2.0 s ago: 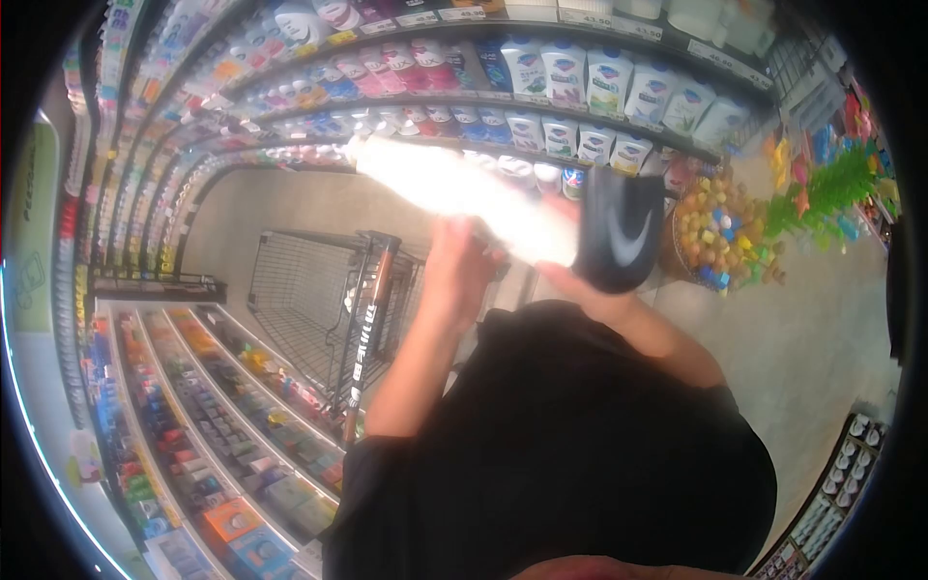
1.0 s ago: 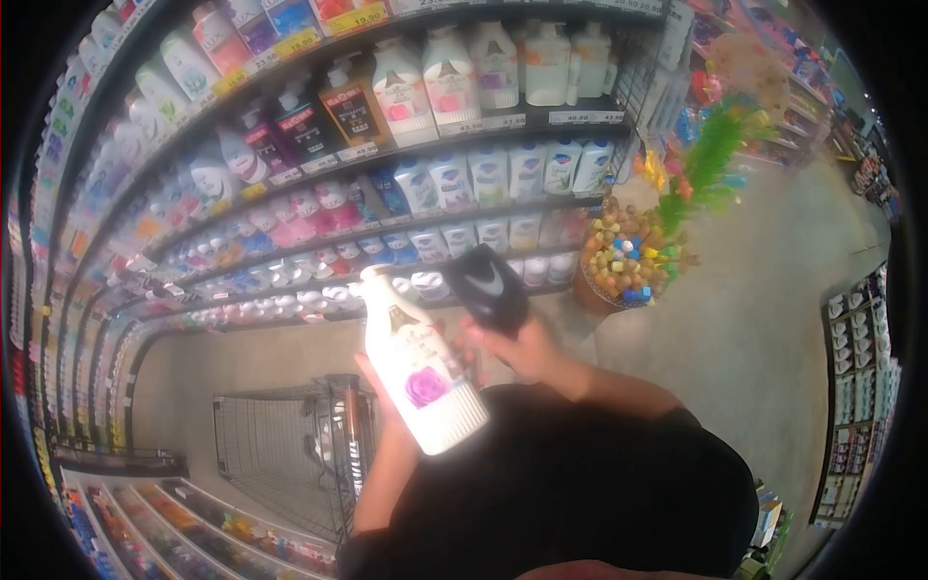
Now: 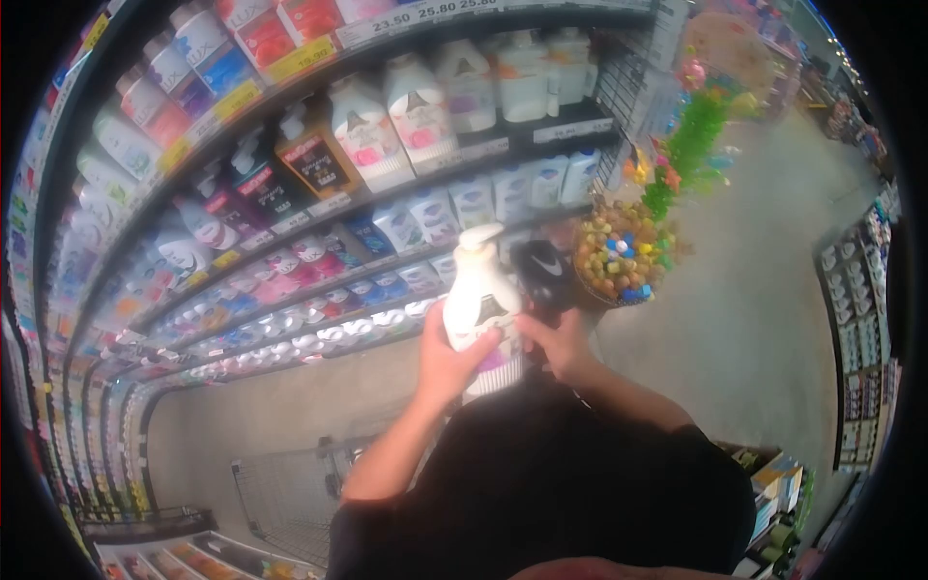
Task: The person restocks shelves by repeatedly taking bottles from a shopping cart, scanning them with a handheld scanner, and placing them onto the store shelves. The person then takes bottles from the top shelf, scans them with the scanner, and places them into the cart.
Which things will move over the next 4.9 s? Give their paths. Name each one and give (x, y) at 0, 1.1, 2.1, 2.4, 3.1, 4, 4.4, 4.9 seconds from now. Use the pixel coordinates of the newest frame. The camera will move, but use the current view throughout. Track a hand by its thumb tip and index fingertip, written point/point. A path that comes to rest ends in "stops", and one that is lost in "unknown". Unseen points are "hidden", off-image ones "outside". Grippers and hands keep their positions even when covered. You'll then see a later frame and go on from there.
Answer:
white pump bottle with purple rose label: (486, 312) (497, 92) (473, 93) (470, 89) (464, 104) stops
black handheld barcode scanner: (544, 275) (550, 82) (537, 96) (531, 95) (547, 115) (358, 464) (352, 504) (352, 486)
left hand: (495, 332)/(469, 299) (500, 110)/(467, 75) (493, 158)/(455, 128) (502, 141)/(461, 112) (429, 313)/(417, 304) (361, 565)/(355, 563) (344, 534)/(336, 530) (357, 503)/(331, 502)
right hand: (520, 322)/(520, 308) (521, 100)/(526, 89) (511, 116)/(518, 94) (507, 111)/(509, 93) (511, 137)/(508, 115) (385, 486)/(383, 482) (374, 519)/(361, 510) (373, 506)/(368, 505)

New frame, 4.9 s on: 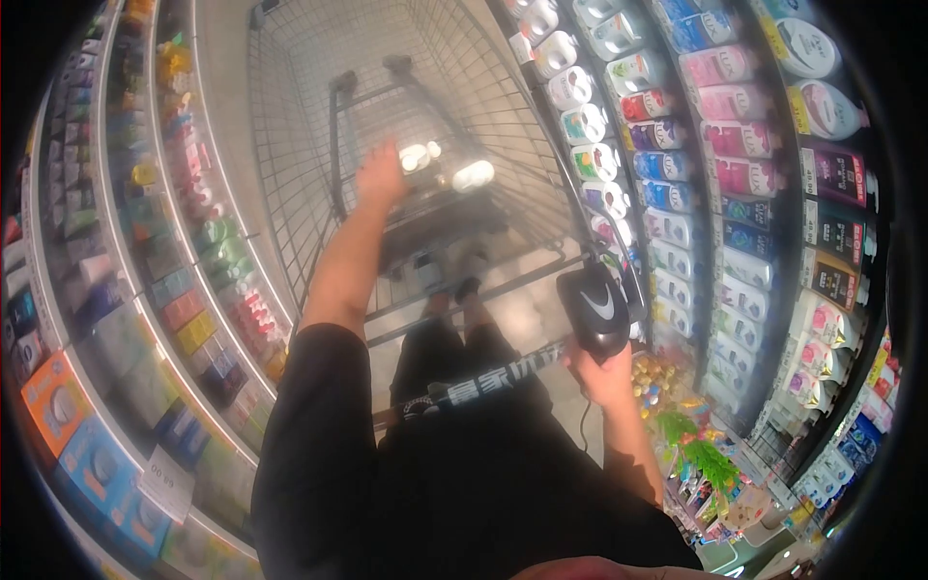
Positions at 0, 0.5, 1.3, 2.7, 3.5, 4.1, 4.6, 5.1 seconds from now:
black handheld barcode scanner: (596, 307) (593, 306) (693, 387) (718, 492) (712, 518) (707, 530) (707, 526) (708, 522)
white pump bottle with green-striped mini bottle: (418, 159) (393, 152) (561, 391) (755, 469) (744, 484) (725, 498) stops
left hand: (407, 184)/(391, 137) (396, 171)/(377, 159) (364, 446)/(383, 305) (731, 499)/(757, 442) (720, 503)/(745, 468) (700, 515)/(729, 482) (695, 508)/(723, 477) (701, 507)/(727, 476)
right hand: (572, 350)/(571, 342) (574, 348)/(577, 332) (668, 440)/(655, 375) (690, 517)/(703, 497) (694, 532)/(715, 515) (690, 543)/(709, 528) (688, 540)/(707, 525) (690, 535)/(711, 521)

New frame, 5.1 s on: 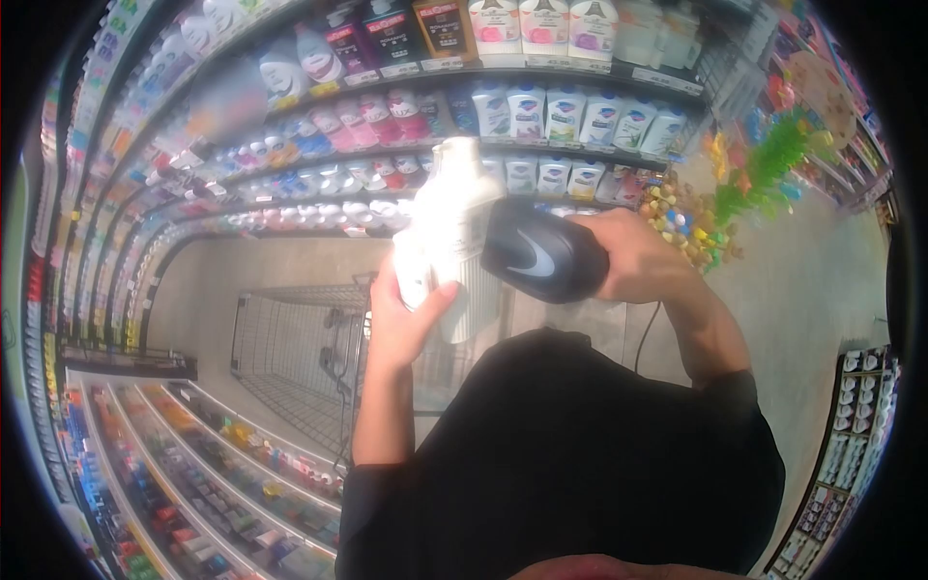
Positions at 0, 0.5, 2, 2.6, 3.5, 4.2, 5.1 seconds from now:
black handheld barcode scanner: (544, 252) (552, 245) (532, 215) (524, 212) (530, 190) (537, 187) (538, 186)
white pump bottle with green-striped mini bottle: (450, 242) (459, 236) (436, 207) (434, 213) hidden (447, 205) (453, 202)
left hand: (451, 285)/(431, 245) (461, 278)/(442, 238) (433, 241)/(416, 212) (433, 248)/(415, 217) unknown
right hand: (570, 286)/(554, 243) (572, 276)/(557, 236) (555, 244)/(534, 205) (546, 237)/(526, 200) (549, 224)/(533, 178) (555, 220)/(536, 164) (556, 221)/(540, 175)

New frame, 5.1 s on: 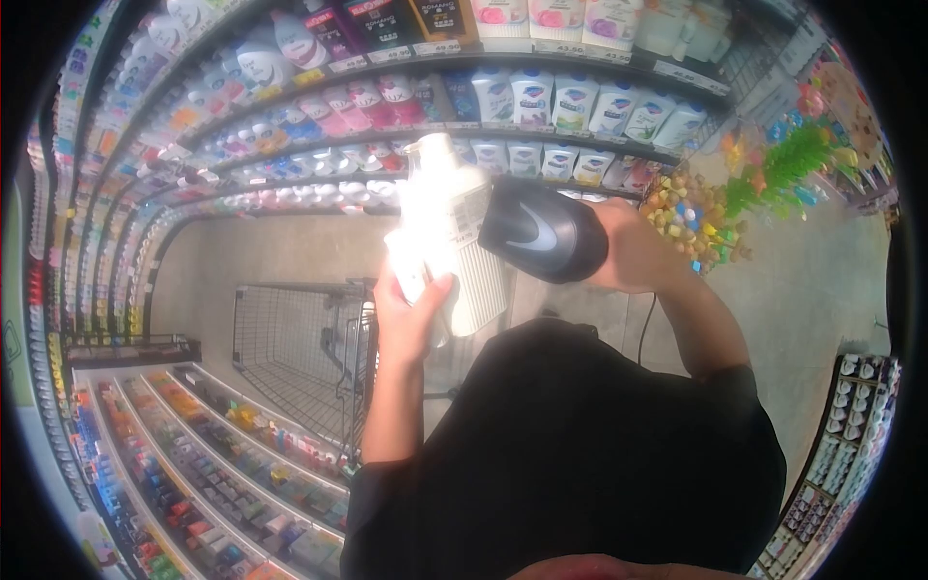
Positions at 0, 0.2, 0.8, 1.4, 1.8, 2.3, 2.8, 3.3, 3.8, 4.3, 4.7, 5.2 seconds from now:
black handheld barcode scanner: (542, 231) (537, 225) (537, 213) (520, 275) (602, 224) (723, 143) (722, 124) (695, 131) (716, 144) (743, 126) (751, 96) (731, 75)
white pump bottle with green-striped mini bottle: (445, 236) (443, 234) (426, 237) (429, 259) (478, 236) (641, 135) (666, 130) (628, 167) (619, 157) (664, 74) (702, 49) (686, 31)
left hand: (444, 274)/(426, 240) (441, 269)/(423, 238) (418, 278)/(398, 245) (431, 309)/(401, 273) (474, 277)/(452, 234) (648, 139)/(628, 111) (669, 102)/(664, 104) (625, 119)/(644, 133) (619, 119)/(645, 135) (696, 95)/(673, 64) (720, 62)/(709, 20) (706, 45)/outside
right hand: (561, 273)/(546, 217) (554, 264)/(538, 210) (545, 256)/(537, 209) (541, 309)/(511, 252) (590, 268)/(595, 202) (711, 160)/(702, 146) (712, 143)/(705, 132) (691, 151)/(677, 140) (714, 163)/(703, 154) (725, 144)/(723, 119) (736, 92)/(734, 75) (715, 72)/(714, 58)

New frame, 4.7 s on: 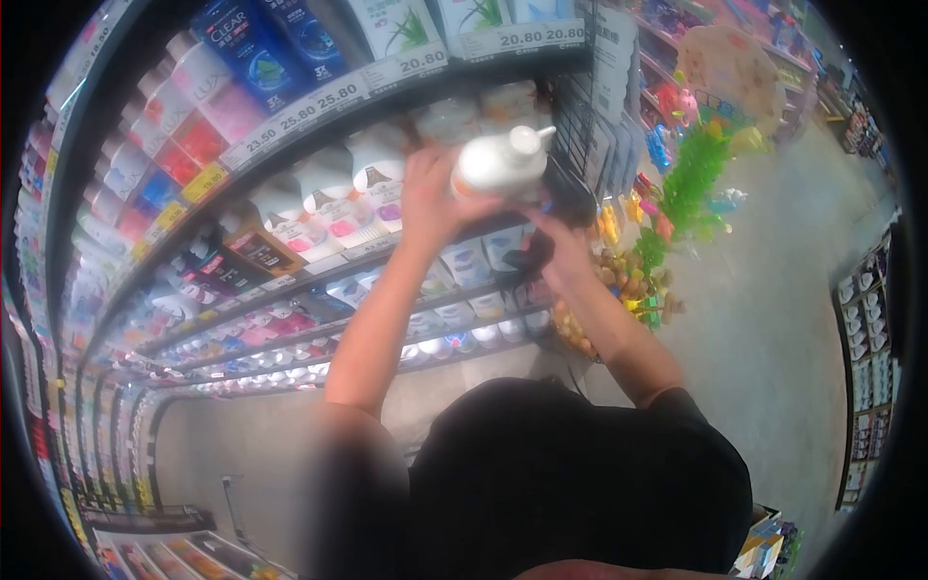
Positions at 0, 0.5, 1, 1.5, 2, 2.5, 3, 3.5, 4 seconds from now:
black handheld barcode scanner: (566, 203) (543, 179) (525, 173) (519, 177) (472, 319) (312, 485) (264, 508) (279, 498) (279, 495)
white pump bottle with green-striped mini bottle: (497, 171) (482, 152) (456, 152) (445, 155) (444, 177) stops
left hand: (498, 199)/(466, 150) (485, 176)/(447, 127) (471, 177)/(416, 149) (481, 227)/(453, 183) (359, 450)/(342, 444) (301, 555)/(293, 551) (296, 535)/(292, 529) (337, 499)/(324, 491) (322, 504)/(321, 507)
right hand: (539, 216)/(536, 188) (518, 195)/(519, 168) (504, 199)/(505, 181) (501, 203)/(501, 186) (468, 347)/(462, 333) (328, 502)/(329, 498) (269, 518)/(277, 514) (288, 516)/(288, 510) (283, 515)/(290, 499)

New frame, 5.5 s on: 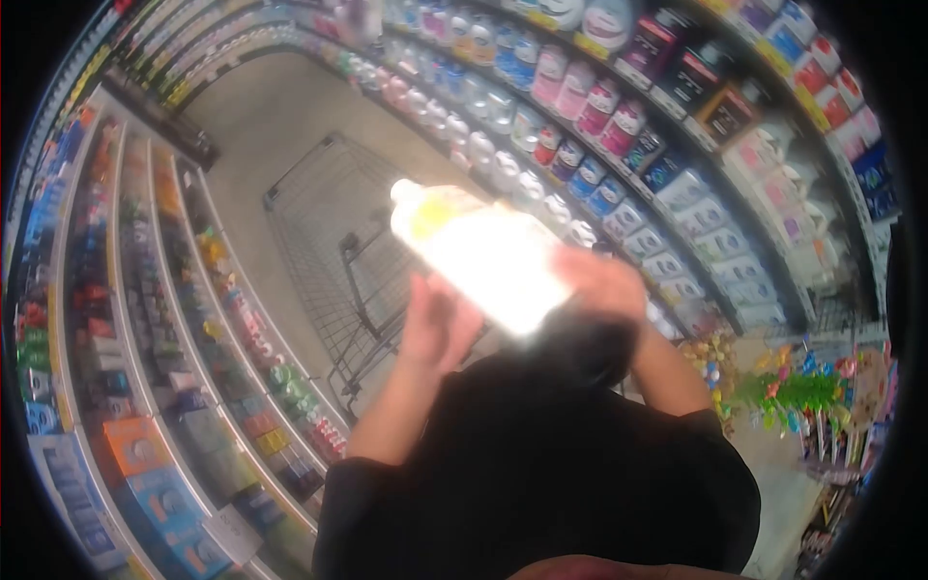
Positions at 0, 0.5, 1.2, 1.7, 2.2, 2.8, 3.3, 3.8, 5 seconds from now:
black handheld barcode scanner: (583, 345) (707, 325) (765, 403) (764, 381) (755, 389) (748, 382) (744, 374) (741, 358) (746, 388)
white pump bottle with yellow mini bottle: (478, 254) (572, 278) (761, 330) (737, 338) (704, 353) (703, 358) (695, 334) (692, 318) (708, 364)
left hand: (405, 273)/(473, 229) (501, 266)/(567, 219) (754, 363)/(736, 310) (721, 359)/(728, 326) (691, 363)/(694, 345) (691, 370)/(695, 347) (684, 334)/(681, 327) (680, 315)/(680, 315) (711, 303)/(717, 355)
right hand: (555, 309)/(552, 294) (650, 345)/(667, 306) (756, 363)/(777, 351) (745, 415)/(751, 387) (754, 417)/(758, 387) (748, 412)/(749, 384) (742, 406)/(743, 379) (735, 391)/(742, 357) (723, 416)/(736, 388)

